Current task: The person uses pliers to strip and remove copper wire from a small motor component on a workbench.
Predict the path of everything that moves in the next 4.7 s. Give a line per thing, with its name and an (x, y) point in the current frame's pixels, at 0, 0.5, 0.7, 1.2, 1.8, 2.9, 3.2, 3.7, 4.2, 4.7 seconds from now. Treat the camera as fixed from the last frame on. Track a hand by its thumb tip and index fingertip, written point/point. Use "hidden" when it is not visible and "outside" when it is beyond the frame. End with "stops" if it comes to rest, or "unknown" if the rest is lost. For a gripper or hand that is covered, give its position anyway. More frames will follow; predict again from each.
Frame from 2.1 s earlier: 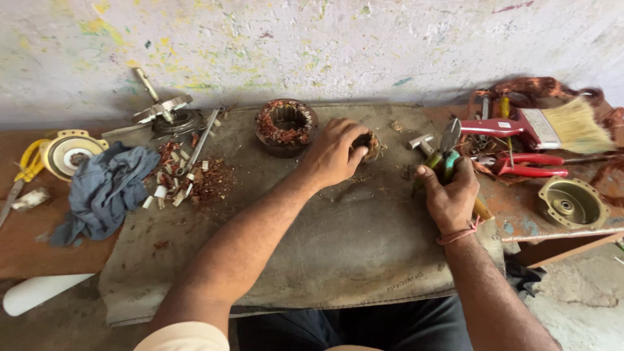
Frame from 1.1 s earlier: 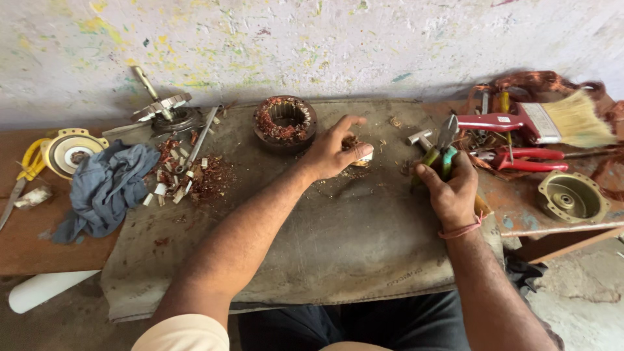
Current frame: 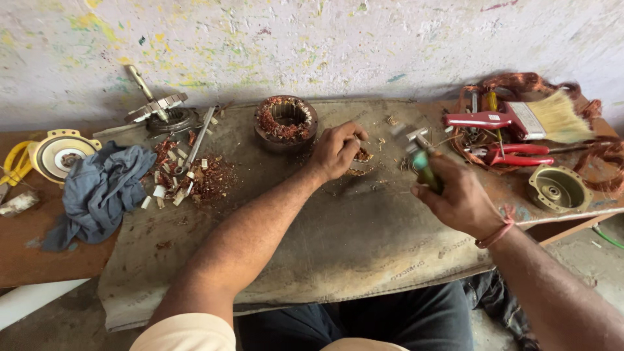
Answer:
green-handled pliers: (421, 163) (400, 186) (397, 187) (395, 189) (391, 180) (393, 180) (396, 183) stops
left hand: (356, 141)/(362, 139) (359, 145)/(367, 136) (364, 146)/(372, 137) (366, 150)/(378, 140) (356, 136)/(361, 138) (350, 135)/(358, 136) (355, 137)/(363, 133) stops
right hand: (417, 190)/(426, 183) (418, 210)/(416, 198) (414, 211)/(419, 206) (411, 210)/(419, 214) (408, 199)/(406, 186) (408, 209)/(403, 201) (420, 206)/(407, 184) (405, 209)/(407, 199) (416, 202)/(413, 192) (404, 207)/(412, 203)

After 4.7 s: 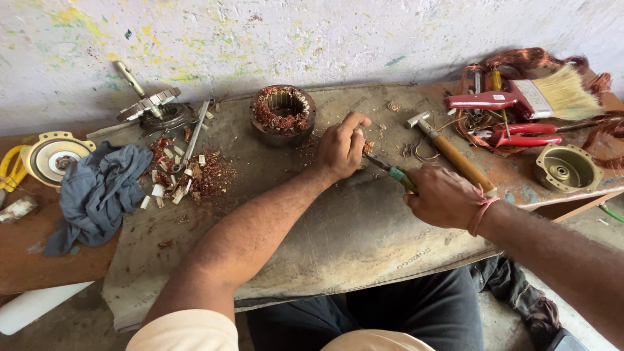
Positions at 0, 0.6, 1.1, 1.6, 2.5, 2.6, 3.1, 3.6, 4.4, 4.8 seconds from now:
green-handled pliers: (399, 175) (395, 169) (397, 166) (400, 166) (403, 168) (403, 168) (409, 164) (416, 155) stops
right hand: (408, 197)/(416, 192) (404, 192)/(413, 184) (406, 192)/(424, 170) (411, 190)/(414, 175) (411, 196)/(415, 182) (410, 195)/(417, 181) (412, 193)/(421, 174) (403, 169)/(408, 180) (539, 147)/(539, 138) (525, 142)/(518, 134)

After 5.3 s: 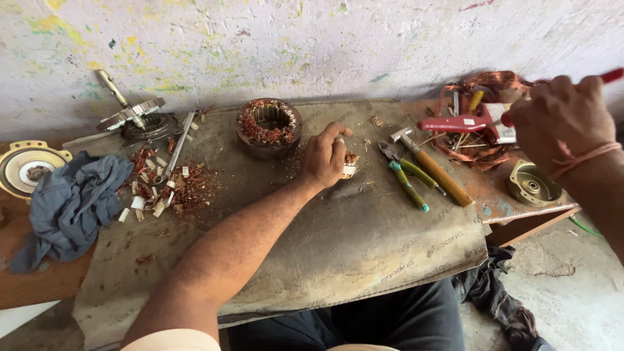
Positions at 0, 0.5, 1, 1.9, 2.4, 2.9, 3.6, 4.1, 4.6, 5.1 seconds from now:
red-handled cutting pliers: (546, 105) (405, 154) (403, 164) (404, 175) (399, 178) (388, 178) (383, 177) (386, 175) (385, 174) (384, 180)
right hand: (522, 116)/(533, 122) (419, 158)/(417, 150) (410, 188)/(423, 157) (398, 207)/(412, 184) (412, 206)/(406, 202) (403, 194)/(396, 183) (402, 194)/(382, 167) (399, 189)/(401, 169) (399, 187)/(400, 169) (390, 200)/(392, 186)

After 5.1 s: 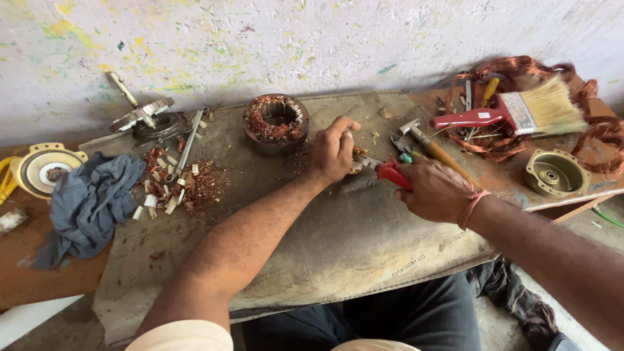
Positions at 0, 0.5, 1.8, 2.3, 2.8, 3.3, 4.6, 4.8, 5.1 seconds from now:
left hand: (346, 133)/(356, 129) (348, 134)/(357, 129) (344, 131)/(355, 128) (348, 135)/(358, 129) (348, 134)/(358, 129) (333, 124)/(344, 123) (349, 136)/(359, 126) stops
right hand: (400, 195)/(402, 181) (405, 196)/(401, 173) (393, 186)/(407, 171) (404, 196)/(403, 177) (390, 197)/(404, 175) (383, 197)/(396, 190) (400, 197)/(404, 184) (397, 200)/(404, 188) (403, 191)/(408, 177)

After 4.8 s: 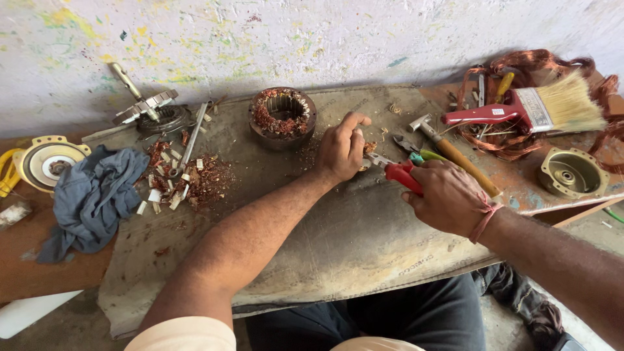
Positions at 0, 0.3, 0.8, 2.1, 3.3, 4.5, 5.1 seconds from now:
small copper-wound motor component: (367, 155) (367, 156) (370, 155) (369, 155) (361, 158) (363, 167) (361, 150)
red-handled cutting pliers: (402, 174) (399, 169) (400, 172) (402, 169) (448, 148) (418, 159) (421, 158)
left hand: (358, 130)/(367, 121) (358, 131)/(368, 122) (359, 126)/(370, 117) (359, 132)/(370, 121) (371, 145)/(371, 130) (362, 191)/(369, 142) (354, 157)/(373, 121)
right hand: (407, 198)/(415, 185) (414, 189)/(420, 174) (398, 191)/(405, 184) (407, 186)/(418, 168) (443, 168)/(474, 149) (411, 179)/(423, 156) (413, 178)/(426, 159)

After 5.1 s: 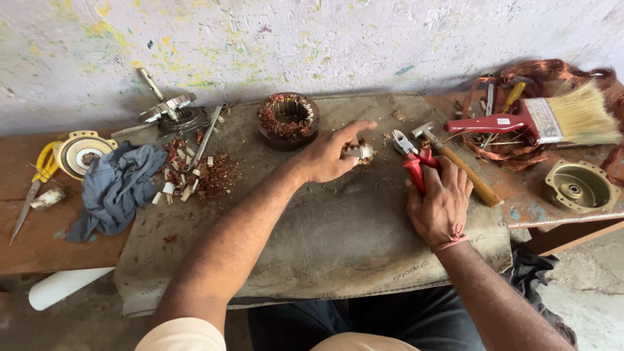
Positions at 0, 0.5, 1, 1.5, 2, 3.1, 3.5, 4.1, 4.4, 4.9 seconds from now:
small copper-wound motor component: (360, 153) (364, 161) (364, 162) (366, 161) (369, 150) (374, 164) (371, 175) (359, 161) stops
red-handled cutting pliers: (417, 164) (415, 163) (414, 166) (414, 165) (416, 187) (406, 192) (416, 172) (437, 137) (410, 152) (405, 150)
left hand: (353, 160)/(372, 126) (366, 135)/(379, 119) (369, 136)/(380, 121) (371, 134)/(380, 123) (368, 136)/(375, 120) (374, 152)/(383, 145) (375, 157)/(382, 152) (360, 131)/(367, 130) stops
right hand: (409, 184)/(422, 165) (408, 185)/(420, 166) (408, 185)/(419, 167) (408, 185)/(419, 163) (415, 208)/(419, 182) (406, 216)/(413, 212) (424, 189)/(417, 184) (449, 155)/(445, 129) (425, 162)/(418, 136) (413, 159)/(410, 131)

